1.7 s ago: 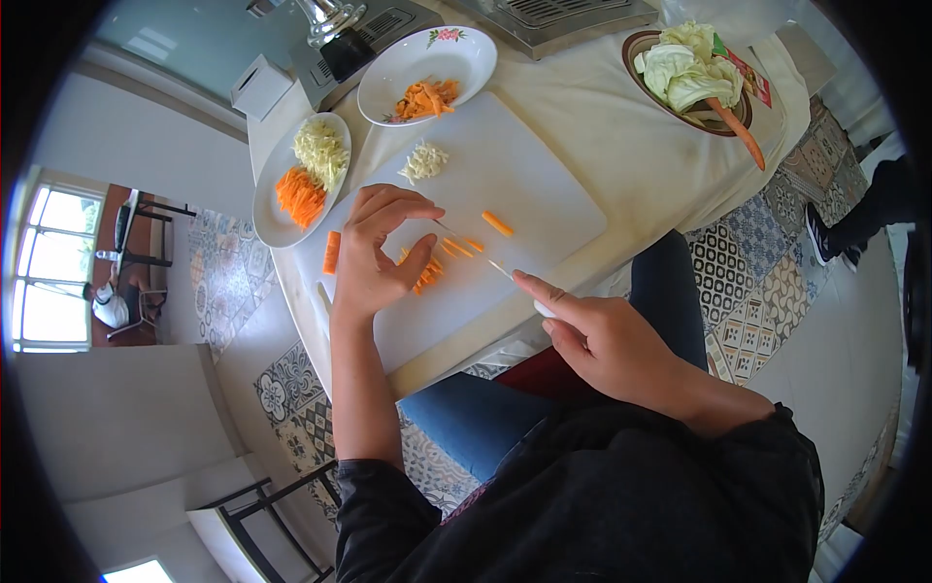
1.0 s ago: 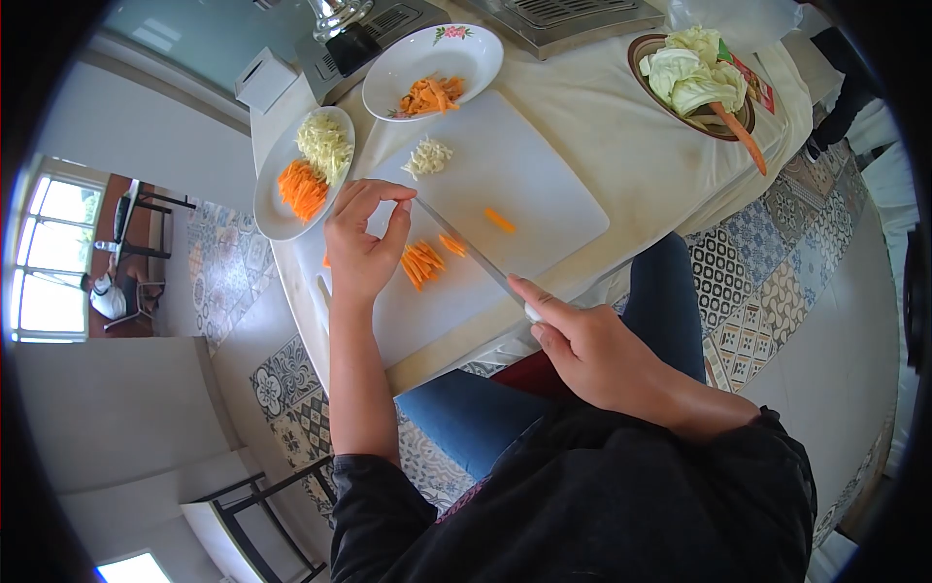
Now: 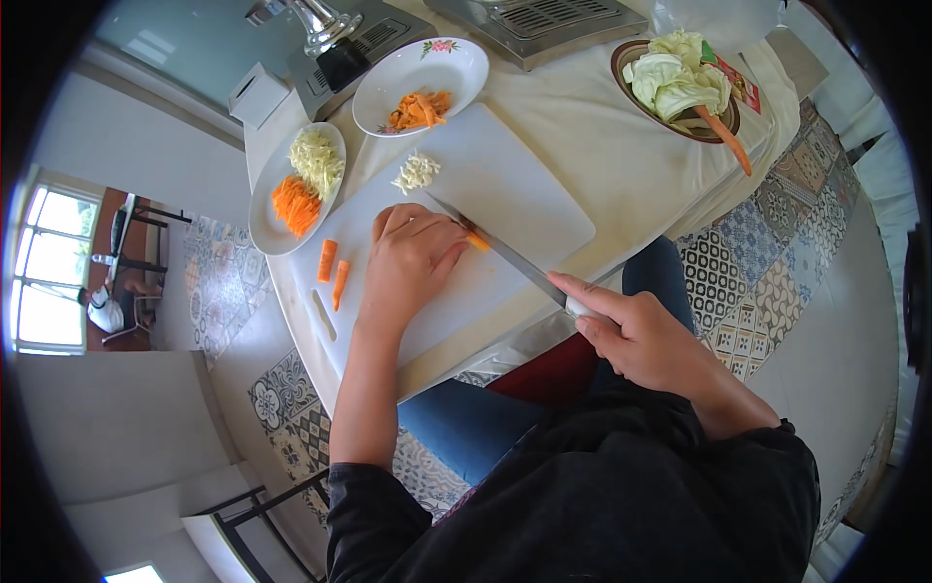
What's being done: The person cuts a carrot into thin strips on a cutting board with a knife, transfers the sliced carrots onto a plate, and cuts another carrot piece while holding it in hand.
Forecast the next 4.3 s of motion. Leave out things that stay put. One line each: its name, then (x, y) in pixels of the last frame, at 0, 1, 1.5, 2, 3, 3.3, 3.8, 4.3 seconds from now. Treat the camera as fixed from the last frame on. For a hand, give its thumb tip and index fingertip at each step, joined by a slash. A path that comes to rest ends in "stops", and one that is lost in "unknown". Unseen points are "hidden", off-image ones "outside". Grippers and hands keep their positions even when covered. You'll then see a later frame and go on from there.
white-handled kitchen knife: (521, 264) (490, 273) (491, 270) (495, 271) (491, 268) (488, 270) (488, 269) (487, 261)
flat carrot slice: (476, 239) (454, 248) stops
left hand: (459, 248)/(460, 235) (408, 232)/(423, 216) (408, 232)/(426, 218) (415, 246)/(434, 217) (407, 228)/(418, 217) (402, 232)/(412, 220) (403, 229)/(411, 221) (415, 234)/(414, 216)
right hand: (584, 324)/(556, 276) (548, 337)/(519, 282) (548, 335)/(521, 283) (548, 331)/(525, 281) (554, 327)/(523, 277) (549, 328)/(517, 278) (552, 325)/(518, 276) (540, 299)/(510, 260)

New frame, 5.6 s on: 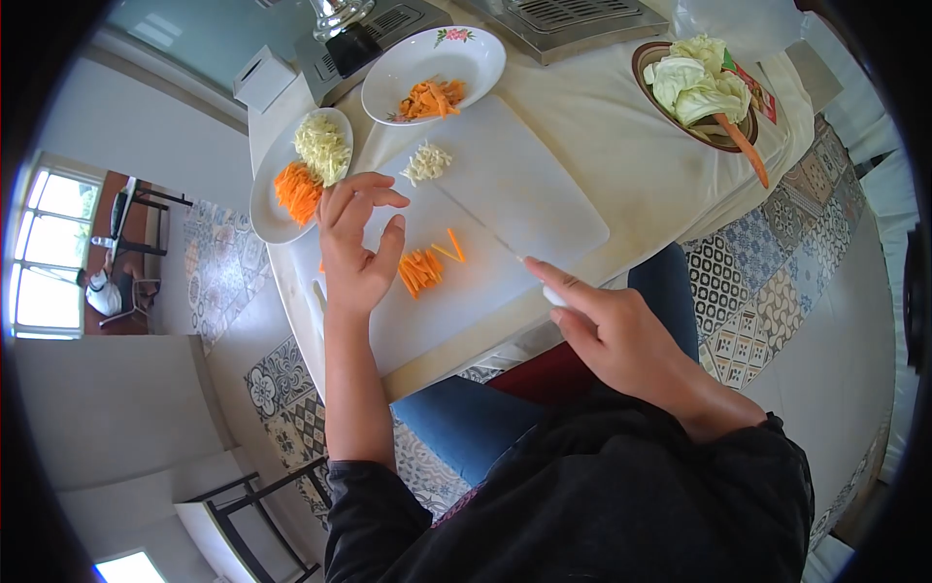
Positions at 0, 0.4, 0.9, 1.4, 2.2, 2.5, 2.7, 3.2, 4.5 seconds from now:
white-handled kitchen knife: (508, 248) (522, 242) (514, 262) (494, 295) (556, 282) (596, 302) (600, 290) (585, 298) (379, 220)
bunch of thin carrot strips: (419, 271) (419, 271) (429, 269) (420, 270) (420, 263) (419, 270) (419, 269) (423, 267) (282, 183)
left hand: (399, 227)/(406, 211) (437, 253)/(446, 244) (419, 244)/(431, 246) (358, 211)/(366, 197) (436, 267)/(406, 253) (436, 284)/(408, 247) (434, 298)/(395, 264) (437, 280)/(404, 252) (298, 187)/(288, 171)
right hand: (559, 319)/(532, 261) (581, 314)/(557, 260) (574, 326)/(549, 274) (554, 354)/(527, 304) (624, 345)/(597, 291) (662, 315)/(619, 285) (679, 293)/(639, 268) (660, 298)/(618, 275) (426, 218)/(403, 197)

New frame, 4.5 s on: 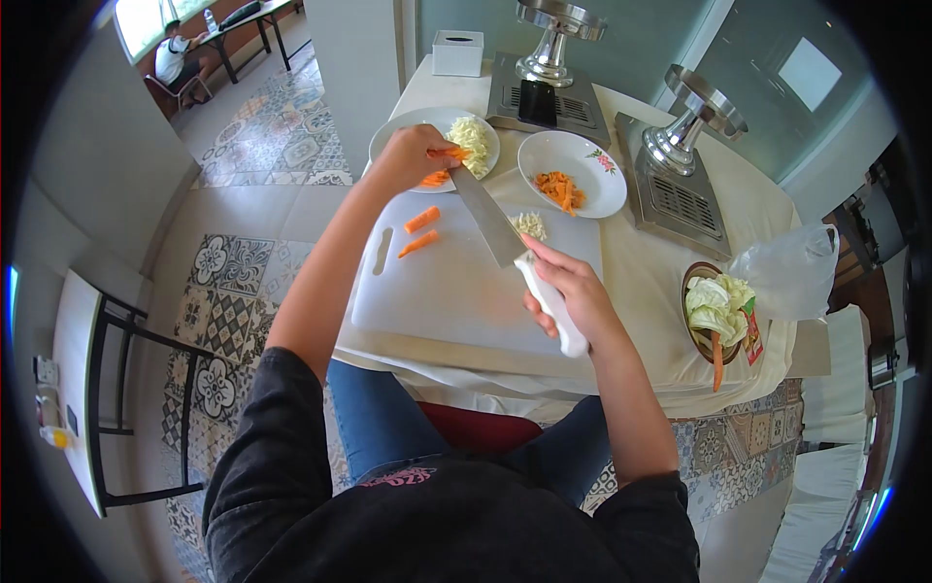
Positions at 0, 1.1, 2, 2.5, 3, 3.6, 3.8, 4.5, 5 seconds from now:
white-handled kitchen knife: (504, 239) (509, 217) (619, 311) (616, 317) (657, 318) (570, 256) (556, 283) (525, 299) (544, 273)
bunch of thin carrot strips: (453, 153) (428, 146) stops
slim tapered carrot piece: (419, 242) (419, 242) (419, 242) (419, 242) (462, 236) (491, 254) (485, 278) stops
left hand: (452, 163)/(453, 146) (416, 132)/(425, 121) (413, 128)/(411, 130) (402, 233)/(397, 227) (464, 248)/(462, 239) (490, 258)/(491, 245) (481, 285)/(481, 273) (486, 288)/(489, 275) (492, 282)/(495, 265)
right hand: (539, 264)/(523, 238) (542, 242)/(529, 217) (644, 360)/(637, 322) (632, 367)/(631, 334) (627, 370)/(631, 358) (566, 289)/(563, 311) (566, 335)/(582, 346) (548, 357)/(545, 305) (562, 319)/(571, 283)

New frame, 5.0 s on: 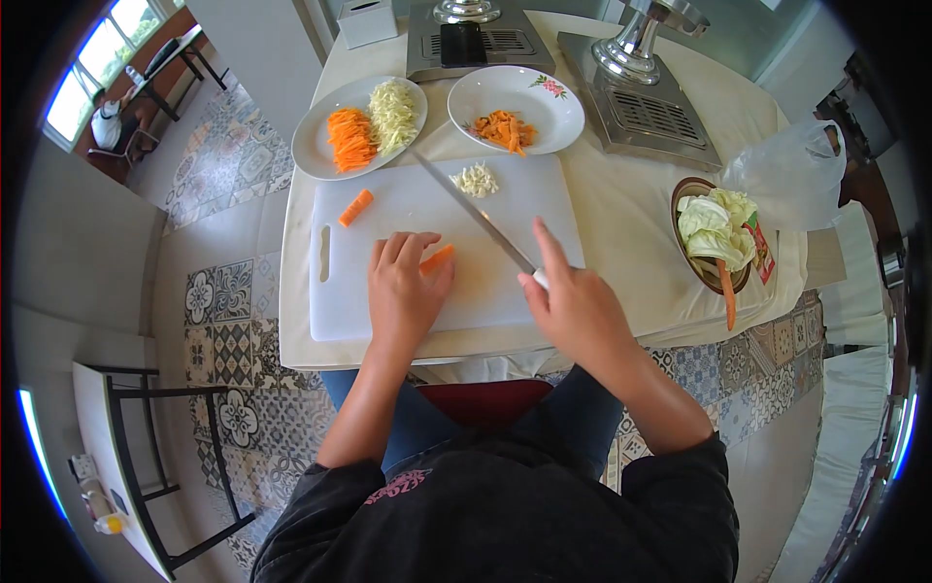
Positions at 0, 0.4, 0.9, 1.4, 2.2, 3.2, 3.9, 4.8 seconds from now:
white-handled kitchen knife: (495, 235) (569, 73) (552, 59) (473, 106) (446, 208) (442, 208) (446, 204) (443, 183)
slim tapered carrot piece: (437, 259) (435, 257) (434, 255) (431, 217) (461, 170) (452, 168) (463, 171) (479, 212)
left hand: (442, 259)/(438, 239) (493, 240)/(497, 232) (464, 155)/(452, 152) (433, 230)/(432, 225) (449, 171)/(464, 169) (444, 173)/(456, 172) (444, 175)/(459, 151) (468, 200)/(468, 163)
right hand: (529, 284)/(531, 239) (586, 144)/(602, 152) (568, 122)/(577, 128) (501, 168)/(522, 174) (485, 234)/(479, 151) (491, 227)/(467, 175) (498, 226)/(478, 161) (499, 214)/(480, 150)

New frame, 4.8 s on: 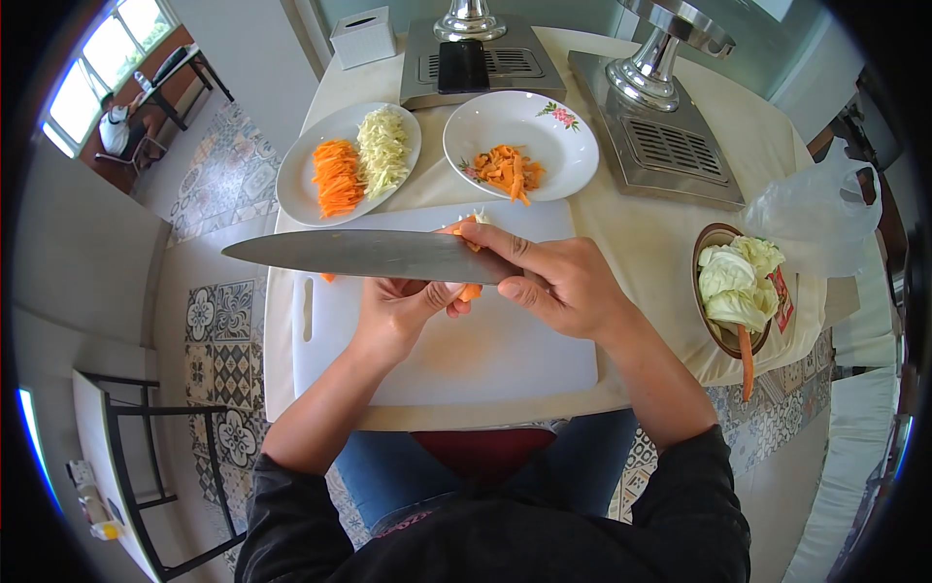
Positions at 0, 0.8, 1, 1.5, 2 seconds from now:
white-handled kitchen knife: (425, 257) (426, 208) (466, 150) (517, 111) (445, 139)
slim tapered carrot piece: (470, 286) (467, 268) (445, 221) (464, 133) (461, 174)
left hand: (456, 277)/(459, 222) (457, 261)/(466, 215) (432, 226)/(441, 192) (459, 127)/(460, 118) (446, 168)/(464, 153)
right hand: (493, 292)/(470, 214) (500, 261)/(476, 209) (520, 209)/(509, 165) (538, 169)/(512, 154) (510, 209)/(502, 152)

